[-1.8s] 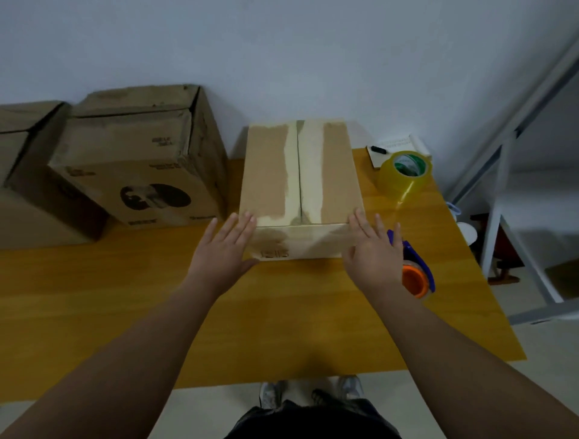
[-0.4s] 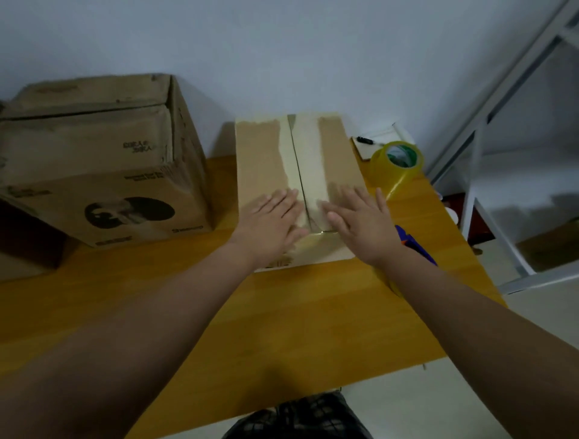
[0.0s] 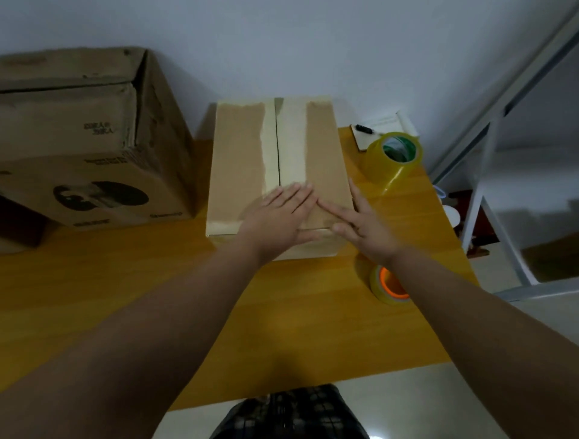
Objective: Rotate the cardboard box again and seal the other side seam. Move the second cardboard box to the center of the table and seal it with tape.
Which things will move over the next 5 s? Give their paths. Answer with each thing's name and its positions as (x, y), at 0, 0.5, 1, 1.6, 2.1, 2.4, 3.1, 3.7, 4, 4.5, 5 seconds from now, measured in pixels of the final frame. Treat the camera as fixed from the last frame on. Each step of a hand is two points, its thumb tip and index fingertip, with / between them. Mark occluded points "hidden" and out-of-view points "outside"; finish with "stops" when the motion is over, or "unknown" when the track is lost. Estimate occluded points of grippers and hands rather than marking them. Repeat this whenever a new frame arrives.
light cardboard box with pale torn strips: (277, 177) (276, 177) (279, 177) (288, 192) (272, 186) (273, 176) (297, 146) stops
brown cardboard box with black oval print: (90, 138) (90, 138) (90, 138) (90, 138) (90, 138) (90, 138) (90, 138) (90, 138) (90, 138) (95, 147) (116, 231)
blue and orange tape dispenser: (389, 279) (389, 279) (389, 279) (389, 279) (386, 271) (395, 264) (392, 254) stops
left hand: (321, 228)/(317, 184) (348, 226)/(331, 192) (283, 235)/(278, 192) (246, 269)/(255, 236) (270, 262)/(290, 235) (332, 230)/(335, 203) (361, 161)/(358, 143) (115, 174)/(114, 142) outside outside outside
right hand: (327, 225)/(319, 199) (347, 190)/(336, 191) (346, 194)/(341, 184) (338, 208)/(355, 222) (358, 240)/(376, 221) (374, 274)/(383, 228) (387, 185)/(386, 159) (165, 161)/(159, 121) (89, 158)/(95, 119) (81, 156)/(120, 123) (118, 245)/(182, 220)

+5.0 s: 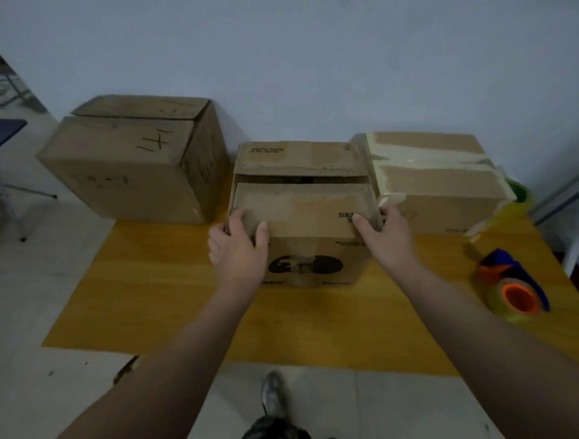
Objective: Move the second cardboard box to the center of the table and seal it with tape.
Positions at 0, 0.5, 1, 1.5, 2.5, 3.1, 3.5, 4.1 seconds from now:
brown cardboard box with black oval print: (305, 214) (310, 227) stops
blue and orange tape dispenser: (513, 285) (513, 285) (506, 277) (465, 302) (326, 168) (311, 182) (328, 181) (315, 189)
left hand: (261, 222)/(240, 210) (307, 251)/(296, 233) (494, 270)/(491, 252) (459, 273)/(450, 256) (274, 148)/(280, 158) (246, 154)/(251, 163) (209, 162)/(214, 173) (213, 187)/(212, 199)
right hand: (350, 212)/(372, 209) (376, 235)/(385, 233) (511, 279)/(517, 268) (500, 307)/(506, 293) (338, 180)/(334, 124) (307, 187)/(295, 125) (319, 189)/(299, 140) (289, 189)/(273, 155)

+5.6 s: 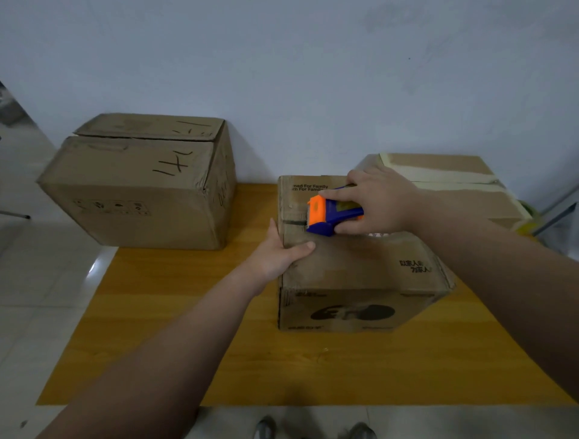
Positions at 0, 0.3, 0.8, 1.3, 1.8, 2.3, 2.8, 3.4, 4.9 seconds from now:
brown cardboard box with black oval print: (358, 255) (354, 248) (357, 240) (354, 242) (349, 243) (342, 247) (347, 246) (340, 244) (323, 236)
blue and orange tape dispenser: (342, 215) (365, 201) (369, 196) (370, 192) (370, 195) (448, 195) (452, 213) (469, 218) (485, 236)
left hand: (317, 243)/(273, 212) (327, 249)/(292, 185) (331, 283)/(295, 199) (322, 278)/(299, 204) (319, 242)/(294, 196) (310, 238)/(286, 197) (320, 237)/(292, 196) (436, 251)/(374, 202) (393, 228)/(387, 195)
right hand: (329, 222)/(318, 185) (331, 195)/(323, 150) (333, 195)/(315, 171) (332, 193)/(310, 179) (329, 190)/(310, 184) (405, 207)/(383, 184) (422, 222)/(401, 198) (433, 231)/(418, 199) (449, 248)/(426, 222)

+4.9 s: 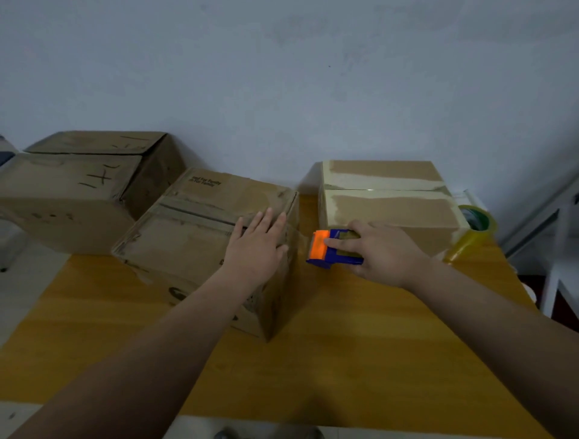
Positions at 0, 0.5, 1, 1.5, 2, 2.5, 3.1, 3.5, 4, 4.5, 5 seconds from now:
brown cardboard box with black oval print: (213, 246) (215, 248) (209, 250) (210, 244) (209, 245) (209, 245) (215, 242) (213, 243) (212, 240) (204, 238) (210, 235)
blue and orange tape dispenser: (340, 249) (328, 260) (361, 300) (320, 304) (321, 317) stops
left hand: (286, 238)/(284, 204) (286, 238)/(285, 205) (280, 237)/(276, 205) (281, 237)/(271, 207) (282, 236)/(271, 208) (273, 245)/(267, 208) (273, 246)/(269, 209) (274, 244)/(277, 210) (246, 234)/(254, 216) (195, 287)/(212, 213) (191, 260)/(223, 210)
right hand: (338, 260)/(320, 233) (316, 252)/(312, 249) (350, 293)/(348, 289) (316, 291)/(325, 295) (315, 222)/(290, 243) (300, 231)/(303, 238) (281, 244)/(280, 258) (278, 232)/(275, 252) (237, 183)/(255, 169) (236, 190)/(260, 180) (223, 216)/(269, 176)

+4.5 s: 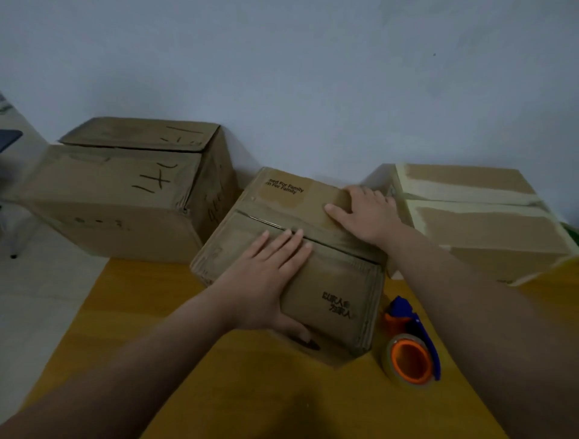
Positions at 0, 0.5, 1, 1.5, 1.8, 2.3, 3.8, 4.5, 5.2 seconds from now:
brown cardboard box with black oval print: (294, 262) (302, 260) (297, 262) (304, 262) (319, 240) (324, 218) (308, 232) stops
blue and orange tape dispenser: (409, 344) (409, 344) (409, 344) (409, 344) (409, 344) (409, 343) (335, 248) (324, 254) (291, 258)
left hand: (313, 337)/(313, 237) (304, 302)/(317, 230) (350, 286)/(323, 227) (354, 315)/(343, 245) (315, 269)/(343, 234) (340, 274)/(331, 237) (291, 210)/(293, 227) (229, 226)/(230, 235) (220, 234)/(208, 251)
right hand: (325, 204)/(343, 189) (318, 238)/(362, 188) (322, 236)/(362, 187) (368, 224)/(377, 204) (384, 223)/(388, 203) (399, 335)/(409, 317) (350, 251)/(356, 193) (335, 277)/(330, 205) (289, 259)/(269, 207)

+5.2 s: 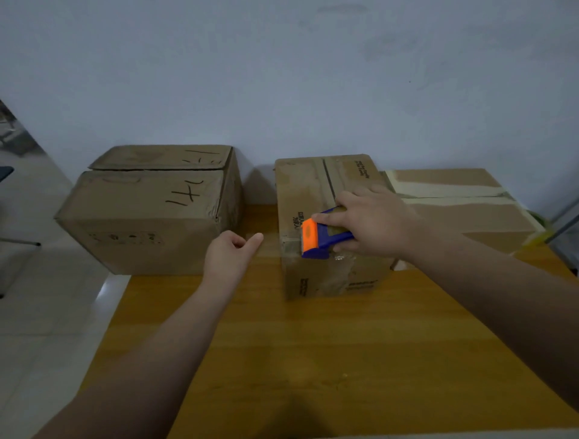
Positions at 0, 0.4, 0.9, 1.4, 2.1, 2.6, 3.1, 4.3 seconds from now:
blue and orange tape dispenser: (333, 235) (323, 230) (317, 231) (319, 235) (319, 236) (320, 236) (319, 236) (390, 213)
left hand: (258, 231)/(247, 247) (253, 234)/(244, 246) (281, 253)/(282, 275) (272, 248)/(281, 243) (286, 253)/(286, 216) (284, 251)/(283, 232) (287, 250)/(287, 243) (290, 244)/(290, 212)
right hand: (324, 242)/(303, 203) (316, 236)/(295, 201) (318, 239)/(298, 202) (320, 240)/(302, 203) (320, 240)/(303, 202) (319, 240)/(302, 203) (319, 240)/(304, 203) (372, 225)/(349, 198)

